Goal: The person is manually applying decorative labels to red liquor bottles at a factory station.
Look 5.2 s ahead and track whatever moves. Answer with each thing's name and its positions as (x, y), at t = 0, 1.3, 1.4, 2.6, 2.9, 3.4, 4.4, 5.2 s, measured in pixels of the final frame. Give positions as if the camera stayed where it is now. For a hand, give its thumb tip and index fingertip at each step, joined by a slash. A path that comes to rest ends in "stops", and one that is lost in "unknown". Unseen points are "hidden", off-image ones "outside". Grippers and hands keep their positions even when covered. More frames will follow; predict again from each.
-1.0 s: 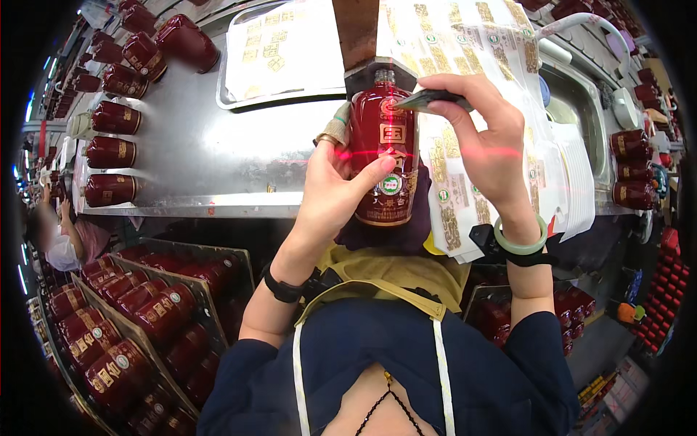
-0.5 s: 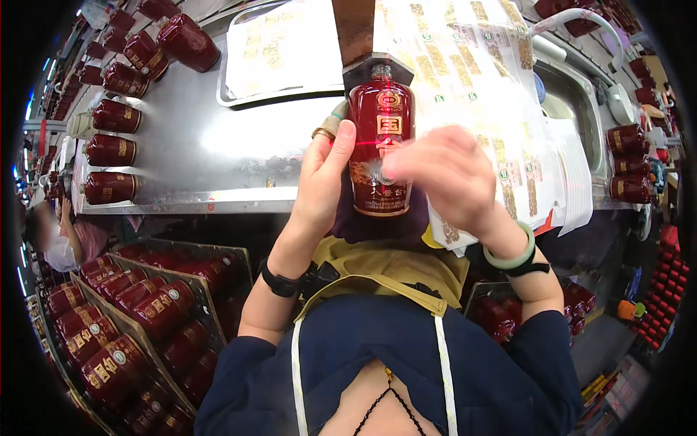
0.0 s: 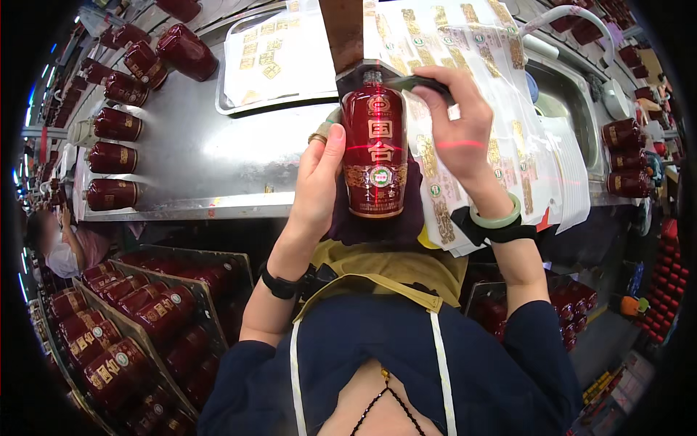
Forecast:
red liquor bottle with gold label: (375, 146) (376, 149) (376, 149) (361, 159) (361, 162) (375, 150) stops
dark green scraper card: (420, 85) (424, 126) (425, 126) (393, 105) (393, 102) (422, 108) (431, 98) (429, 112)
left hand: (337, 125)/(359, 119) (366, 114)/(349, 94) (366, 114)/(350, 94) (343, 96)/(354, 84) (348, 93)/(357, 81) (361, 95)/(368, 85) (373, 139)/(345, 97) (394, 150)/(364, 107)
right hand: (420, 96)/(420, 79) (390, 118)/(399, 119) (391, 118)/(400, 119) (364, 97)/(383, 104) (365, 97)/(382, 104) (392, 96)/(394, 103) (435, 89)/(437, 60) (434, 112)/(435, 88)

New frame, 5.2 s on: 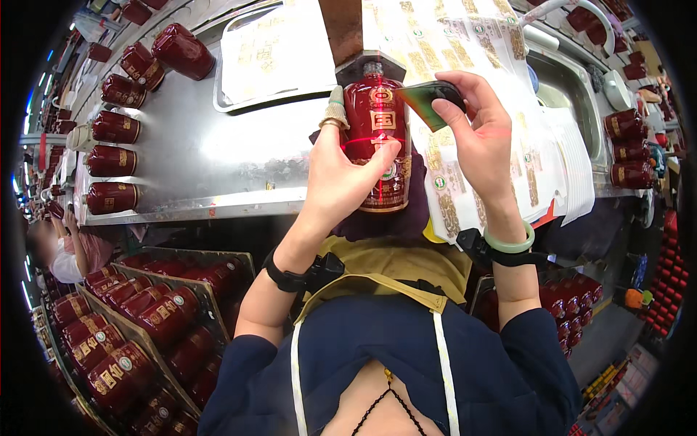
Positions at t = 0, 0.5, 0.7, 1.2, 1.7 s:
dark green scraper card: (431, 102) (431, 101) (422, 108) (436, 95) (449, 83)
left hand: (397, 142)/(365, 100) (385, 142)/(351, 95) (377, 139)/(355, 97) (278, 119)/(336, 99) (388, 162)/(363, 101)
right hand: (437, 102)/(437, 79) (434, 107)/(434, 84) (432, 116)/(421, 102) (382, 95)/(371, 89) (450, 82)/(457, 65)

